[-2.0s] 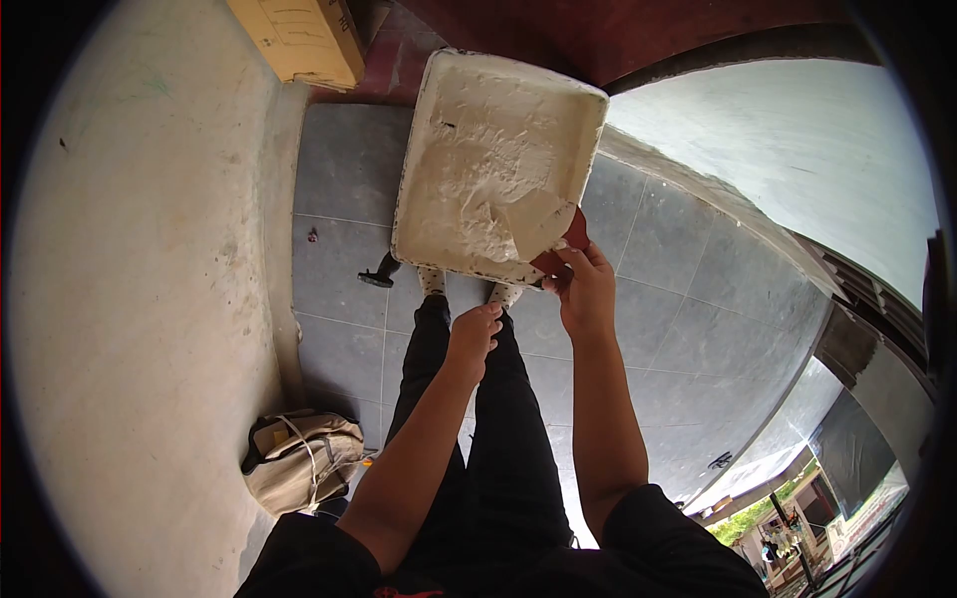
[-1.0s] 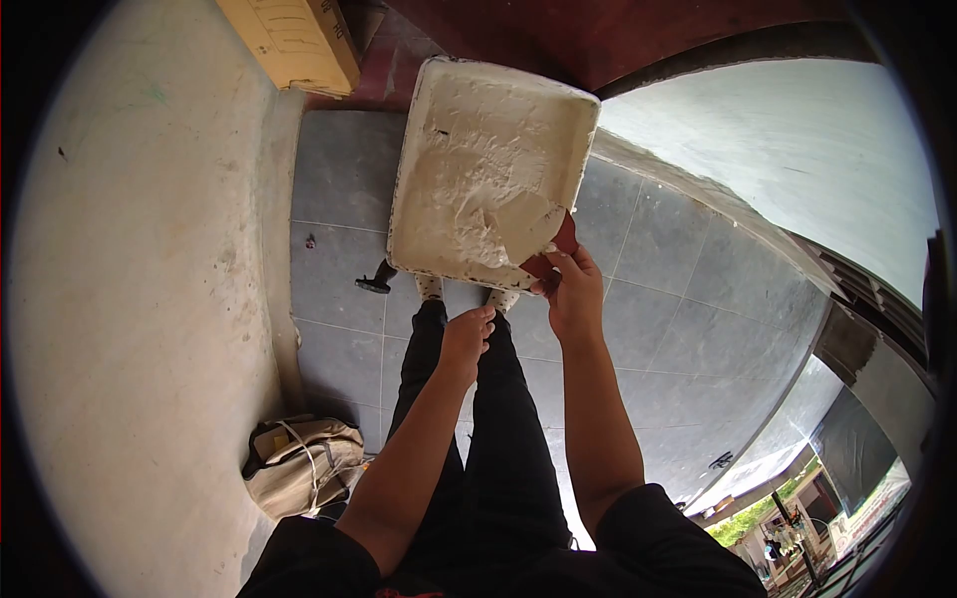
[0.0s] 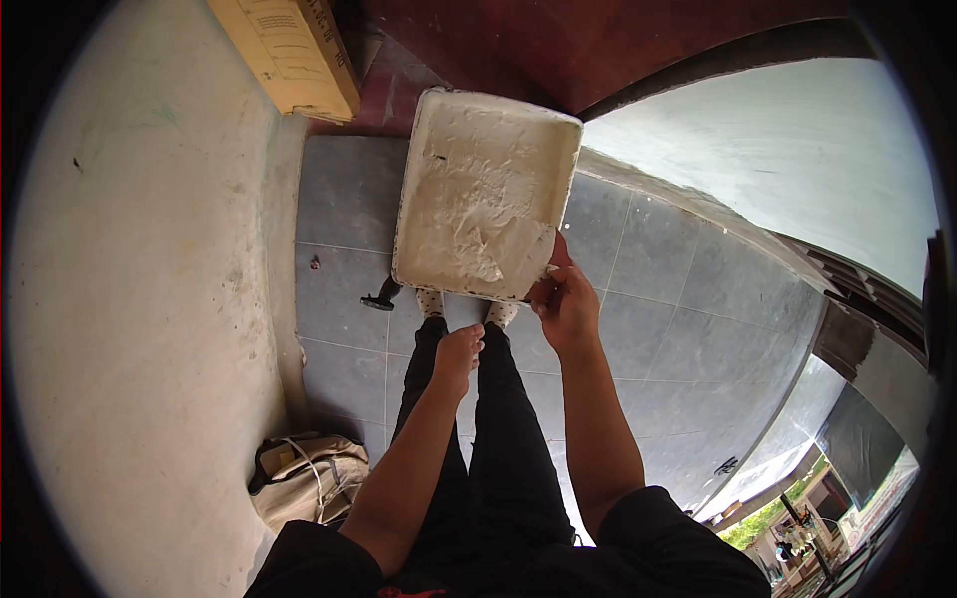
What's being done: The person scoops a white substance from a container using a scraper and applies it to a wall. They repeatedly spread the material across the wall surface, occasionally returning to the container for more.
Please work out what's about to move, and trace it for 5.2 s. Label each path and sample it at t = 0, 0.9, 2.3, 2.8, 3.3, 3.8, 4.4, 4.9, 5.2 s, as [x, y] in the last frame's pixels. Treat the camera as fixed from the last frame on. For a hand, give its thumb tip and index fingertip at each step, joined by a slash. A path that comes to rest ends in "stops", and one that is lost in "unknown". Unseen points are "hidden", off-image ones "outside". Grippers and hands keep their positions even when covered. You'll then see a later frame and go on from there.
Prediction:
red plastic scraper: [534, 257] [552, 248] [522, 235] [536, 240] [549, 241] [564, 248] [579, 240] [529, 237] [542, 242]
left hand: [472, 333]/[482, 328] [444, 345]/[456, 339] [475, 342]/[485, 333] unknown
right hand: [557, 271]/[550, 259] [569, 254]/[564, 254] [547, 244]/[547, 231] [548, 252]/[548, 236] [561, 249]/[566, 245] [575, 260]/[579, 252] [592, 253]/[597, 242] [546, 249]/[546, 235] [558, 250]/[563, 238]

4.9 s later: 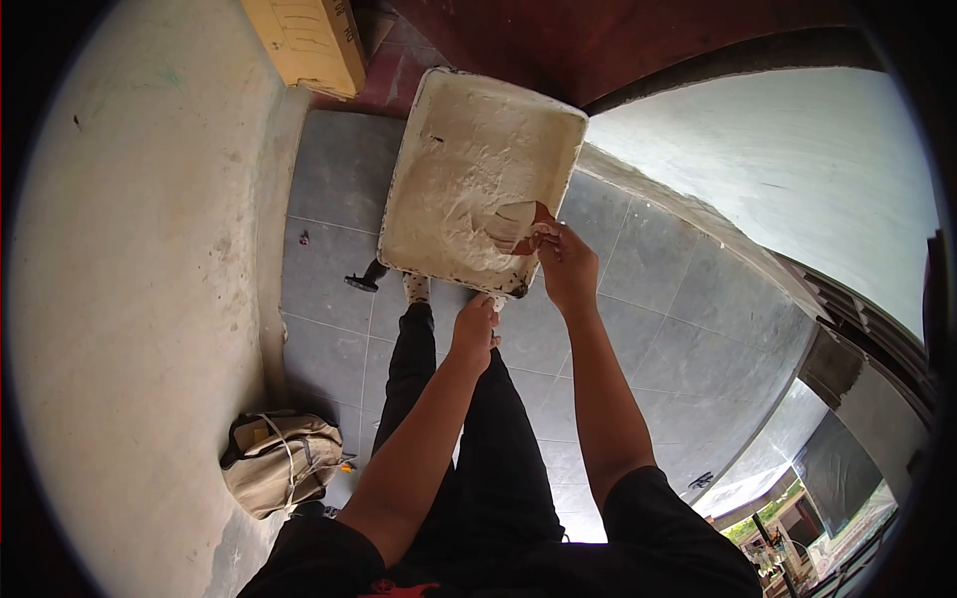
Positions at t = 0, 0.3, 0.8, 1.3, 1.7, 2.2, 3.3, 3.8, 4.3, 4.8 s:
red plastic scraper: [520, 227] [534, 234] [548, 242] [577, 236] [512, 181] [519, 227] [571, 298] [828, 484] hidden hidden
left hand: [489, 300]/[489, 295] [493, 302]/[499, 294] [494, 299]/[498, 290] [491, 294]/[495, 290] [493, 300]/[495, 291] [496, 299]/[499, 289] [404, 305]/[414, 275] [731, 329]/[701, 146] unknown
right hand: [538, 241]/[539, 227] [550, 244]/[556, 232] [564, 246]/[571, 241] [594, 239]/[598, 234] [527, 173]/[519, 173] [528, 219]/[517, 221] [617, 308]/[583, 239] [807, 516]/[865, 429] unknown

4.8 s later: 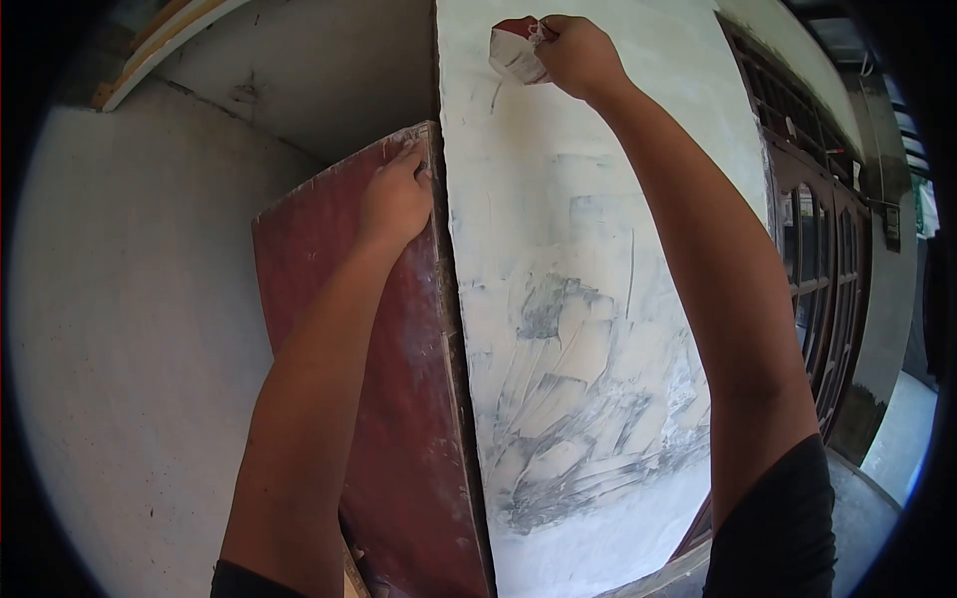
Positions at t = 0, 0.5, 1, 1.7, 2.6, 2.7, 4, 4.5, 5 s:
red plastic scraper: [522, 49] [477, 155] [488, 115] [487, 157] [513, 95] [501, 117] [499, 180] [574, 80] [502, 152]
right hand: [541, 44]/[537, 42] [499, 182]/[486, 160] [510, 146]/[493, 121] [509, 191]/[491, 159] [533, 121]/[525, 106] [523, 149]/[508, 126] [526, 214]/[503, 182] [590, 81]/[581, 76] [511, 187]/[510, 170]

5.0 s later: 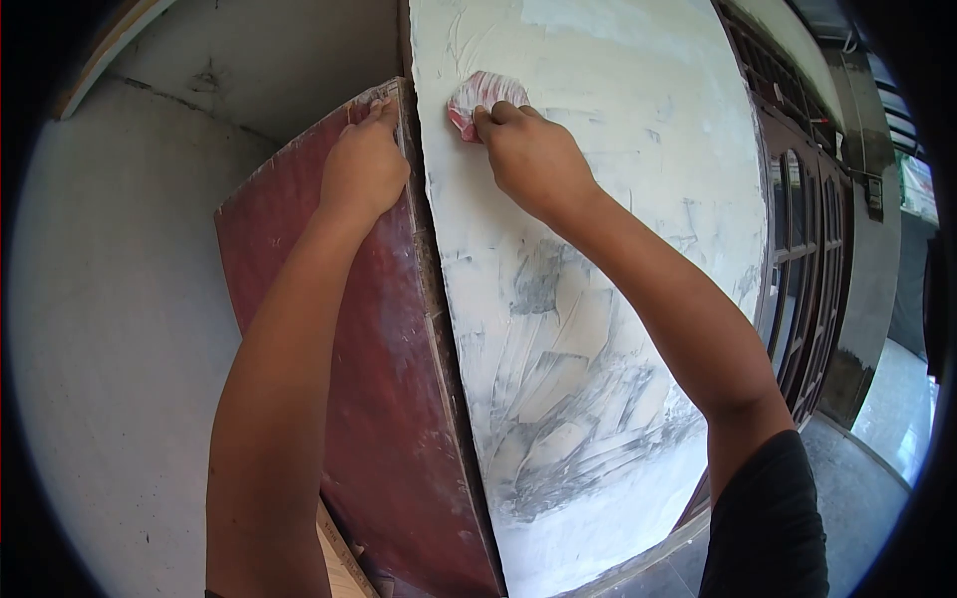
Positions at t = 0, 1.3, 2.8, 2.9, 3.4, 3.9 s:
red plastic scraper: [486, 105] [459, 3] [534, 62] [526, 14] [507, 130] [441, 11]
right hand: [498, 142]/[496, 125] [496, 30]/[482, 16] [569, 90]/[551, 63] [558, 40]/[540, 17] [539, 163]/[512, 132] [484, 31]/[463, 16]

